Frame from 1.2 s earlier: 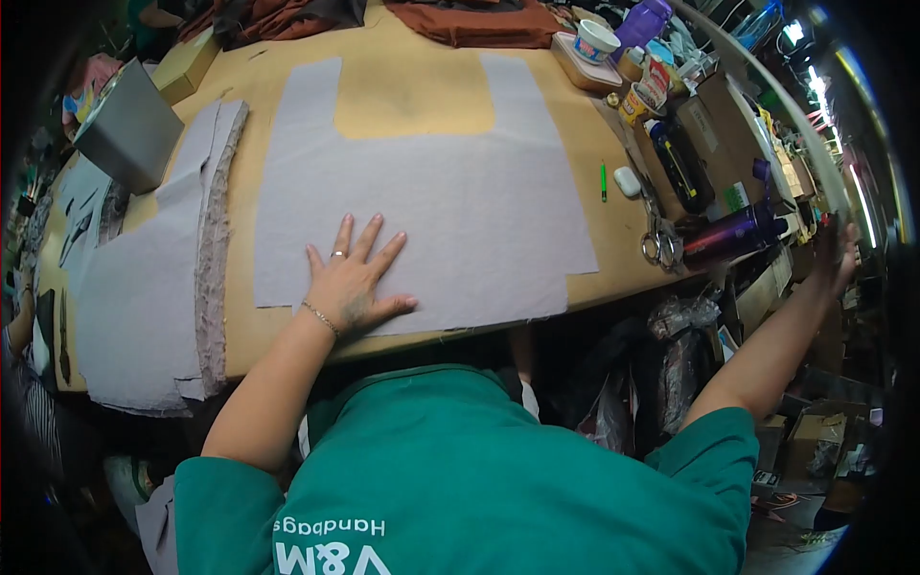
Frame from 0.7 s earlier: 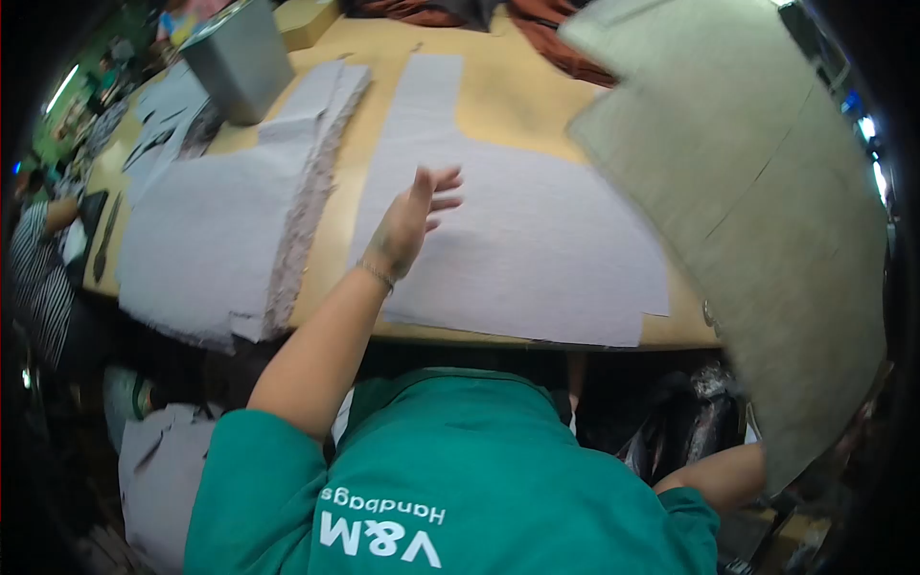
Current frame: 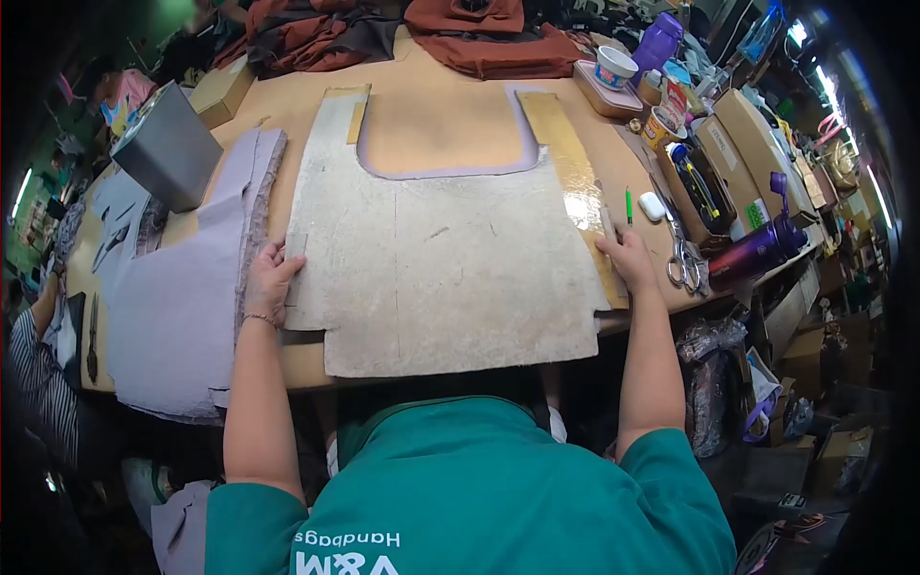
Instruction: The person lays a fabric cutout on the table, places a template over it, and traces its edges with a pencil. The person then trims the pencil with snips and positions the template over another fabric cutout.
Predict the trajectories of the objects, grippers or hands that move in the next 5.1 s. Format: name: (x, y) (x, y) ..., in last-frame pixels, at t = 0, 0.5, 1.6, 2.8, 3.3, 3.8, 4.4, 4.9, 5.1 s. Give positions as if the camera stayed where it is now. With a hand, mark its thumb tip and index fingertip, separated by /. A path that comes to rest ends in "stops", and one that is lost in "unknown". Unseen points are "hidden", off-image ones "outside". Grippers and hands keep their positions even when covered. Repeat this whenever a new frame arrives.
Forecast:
U-shaped cardboard template with yellow tape: (453, 252) (454, 247) (431, 266) (429, 249) (464, 251) (464, 254) (456, 244) (436, 241) (433, 241)
right hand: (598, 243)/(600, 224) (586, 229)/(606, 212) (592, 239)/(603, 226) (584, 235)/(597, 216) (583, 234)/(601, 215) (585, 237)/(602, 219) stops

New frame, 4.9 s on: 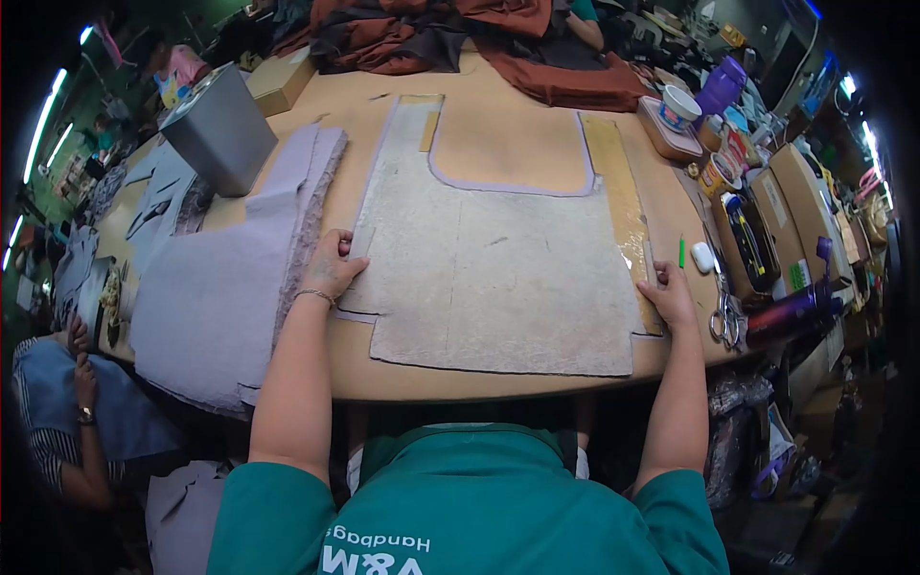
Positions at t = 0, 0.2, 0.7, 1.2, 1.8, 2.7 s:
U-shaped cardboard template with yellow tape: (496, 270) (493, 270) (493, 273) (477, 277) (503, 272) (525, 282)
U-shaped lavender fabric cutout: (507, 188) (507, 187) (506, 190) (492, 192) (511, 191) (536, 198)
left hand: (365, 263)/(351, 240) (364, 265)/(351, 242) (363, 265)/(351, 243) (364, 264)/(349, 239) (363, 264)/(350, 236) (424, 271)/(418, 248)
right hand: (640, 286)/(656, 267) (640, 286)/(656, 267) (641, 285)/(655, 267) (642, 283)/(653, 265) (639, 282)/(656, 265) (678, 260)/(690, 262)

